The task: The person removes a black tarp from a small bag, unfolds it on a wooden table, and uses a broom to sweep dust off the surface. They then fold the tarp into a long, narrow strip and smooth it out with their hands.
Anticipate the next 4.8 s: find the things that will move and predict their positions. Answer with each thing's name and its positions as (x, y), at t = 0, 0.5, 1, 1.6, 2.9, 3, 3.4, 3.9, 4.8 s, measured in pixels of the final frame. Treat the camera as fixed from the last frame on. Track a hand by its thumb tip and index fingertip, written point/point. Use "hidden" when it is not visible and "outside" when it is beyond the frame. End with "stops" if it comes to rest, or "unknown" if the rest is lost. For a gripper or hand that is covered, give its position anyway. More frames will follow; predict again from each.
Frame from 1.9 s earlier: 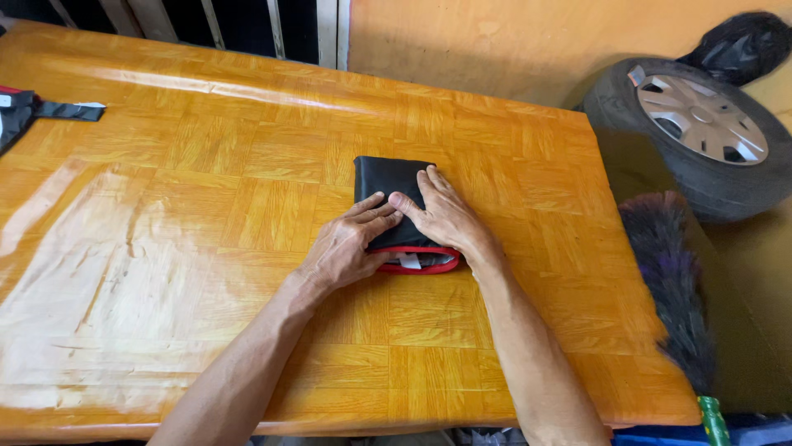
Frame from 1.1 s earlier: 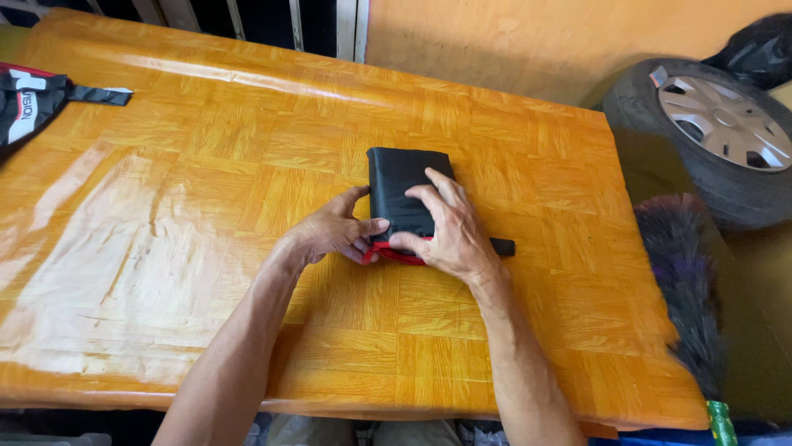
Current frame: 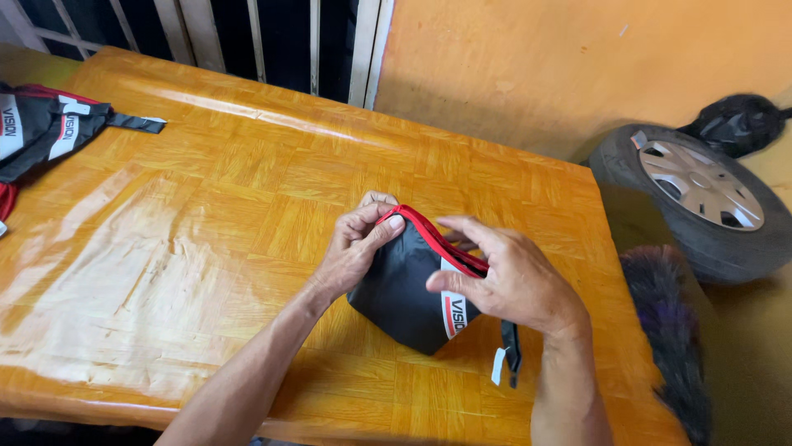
black zip pouch with red zipper: (415, 285) (417, 293) (410, 290) (405, 277) (396, 288) (394, 288) (399, 288) (407, 308) (413, 284)
left hand: (404, 225)/(411, 227) (405, 238)/(399, 239) (398, 229)/(411, 231) (381, 213)/(392, 222) (403, 242)/(400, 229) (400, 244)/(394, 237) (399, 238)/(369, 214) (404, 236)/(384, 229) (404, 225)/(386, 232)
right hand: (425, 283)/(433, 229) (382, 232)/(365, 252) (394, 208)/(400, 208) (430, 228)/(432, 234) (401, 230)/(405, 220) (398, 237)/(405, 225) (412, 244)/(411, 232) (395, 275)/(417, 228) (431, 227)/(427, 253)

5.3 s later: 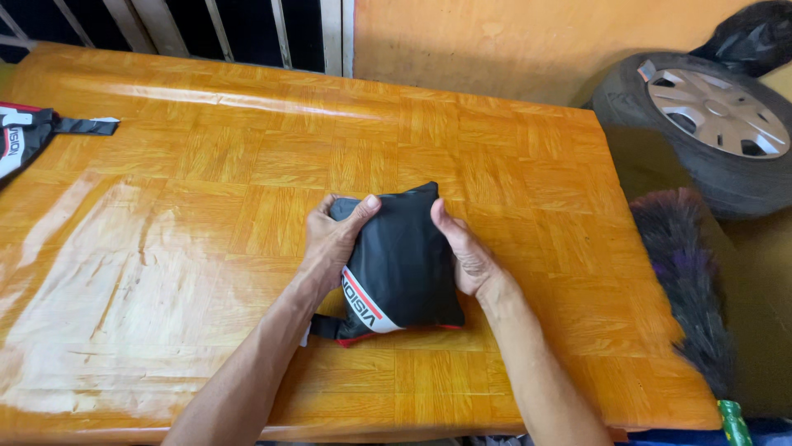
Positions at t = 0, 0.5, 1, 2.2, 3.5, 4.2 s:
black zip pouch with red zipper: (398, 263) (397, 255) (398, 240) (401, 262) (410, 254) (364, 230)
left hand: (380, 200)/(361, 215) (356, 189)/(362, 226) (405, 237)/(384, 229) (389, 218)/(388, 211) (411, 271)/(391, 249) (315, 294)/(308, 254)
right hand: (426, 201)/(398, 219) (400, 239)/(407, 227) (416, 203)/(398, 227) (414, 204)/(407, 217) (420, 243)/(458, 209) (409, 226)/(419, 221)

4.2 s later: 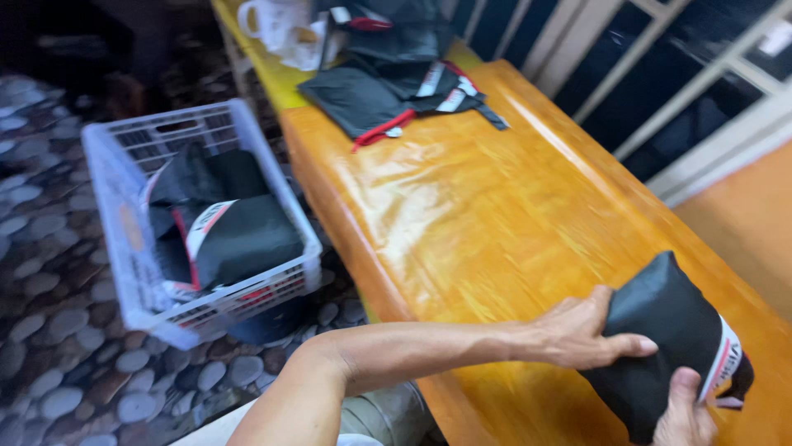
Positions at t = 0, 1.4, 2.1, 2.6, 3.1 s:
black zip pouch with red zipper: (662, 341) (212, 159) hidden hidden hidden
left hand: (655, 351)/(612, 314) (224, 170)/(182, 170) unknown
right hand: (686, 375)/(679, 378) (218, 253)/(225, 232) (348, 324)/(374, 296) outside outside

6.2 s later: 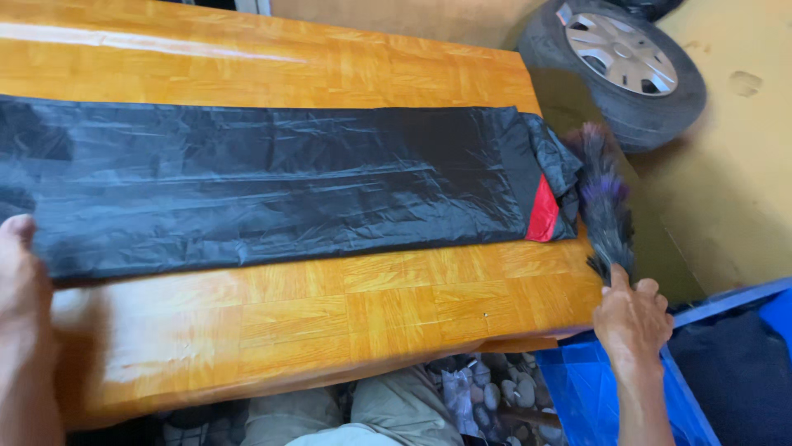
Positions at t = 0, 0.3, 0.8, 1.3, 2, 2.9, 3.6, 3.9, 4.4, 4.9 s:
folded black tarp with red patch: hidden (277, 184) (277, 184) (277, 184) (277, 184) (277, 184) (287, 188) (265, 197) (341, 195) (268, 207)
feather duster with green handle: (606, 211) (601, 205) (378, 181) (399, 179) (174, 124) (570, 174) (588, 185) stops
right hand: (606, 299)/(619, 281) (618, 294)/(636, 260) (458, 283)/(433, 237) (477, 277)/(459, 228) (289, 212)/(264, 206) (593, 266)/(589, 242) (427, 218)/(449, 210) (388, 148)/(428, 126) (302, 109)/(300, 84) (248, 169)/(231, 120)

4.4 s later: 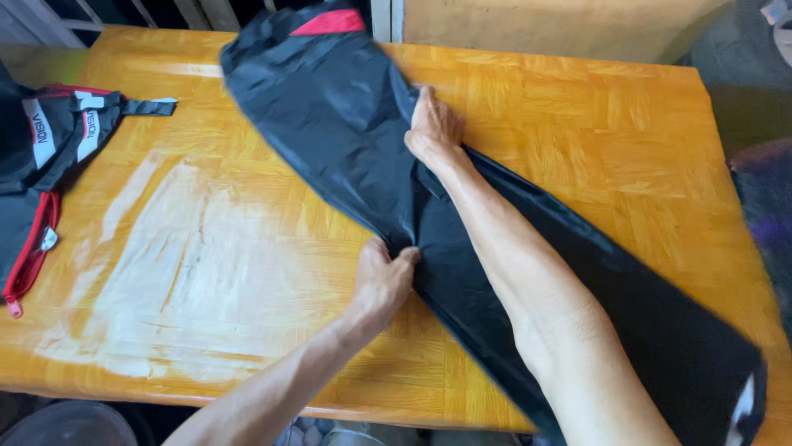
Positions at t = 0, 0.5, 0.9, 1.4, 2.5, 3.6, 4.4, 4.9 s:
folded black tarp with red patch: (452, 229) (381, 237) (380, 241) (367, 232) (391, 244) (391, 244) (415, 244) (412, 239)
feather duster with green handle: (773, 235) (773, 235) (773, 235) (773, 235) (359, 235) (761, 240) (524, 346) (624, 315)
left hand: (417, 252)/(413, 246) (453, 286)/(436, 304) (416, 328)/(418, 275) (307, 310)/(333, 276) (316, 281)/(270, 239) (382, 311)/(379, 271) (406, 233)/(425, 229) (397, 289)/(433, 286)
right hand: (424, 134)/(425, 110) (368, 194)/(359, 148) (573, 297)/(587, 242) (607, 286)/(580, 268) (453, 329)/(428, 286) (780, 397)/outside outside/(620, 437) (673, 396)/(651, 330)

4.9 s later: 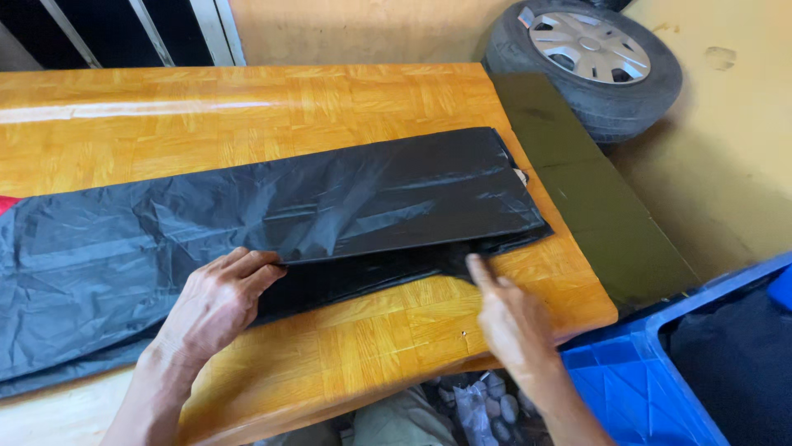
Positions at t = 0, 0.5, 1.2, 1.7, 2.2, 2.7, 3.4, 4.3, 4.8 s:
folded black tarp with red patch: (254, 242) (239, 244) (203, 251) (211, 248) (218, 259) (219, 250) (237, 244) (241, 249) (222, 235)
feather duster with green handle: (455, 260) (468, 251) (290, 329) (336, 287) (171, 283) (154, 332) (593, 261) (594, 258) (385, 293)
left hand: (250, 293)/(285, 280) (243, 260)/(268, 235) (213, 198)/(243, 161) (172, 294)/(186, 263) (158, 217)/(150, 224) (150, 253)/(150, 251) (206, 295)/(205, 267) (271, 275)/(272, 278) (228, 183)/(253, 171)
right hand: (500, 310)/(477, 266) (560, 358)/(551, 323) (431, 371)/(402, 354) (403, 342)/(373, 298) (238, 322)/(212, 307) (228, 344)/(184, 325) (618, 360)/(620, 333) (612, 356)/(616, 330) (497, 370)/(476, 342)

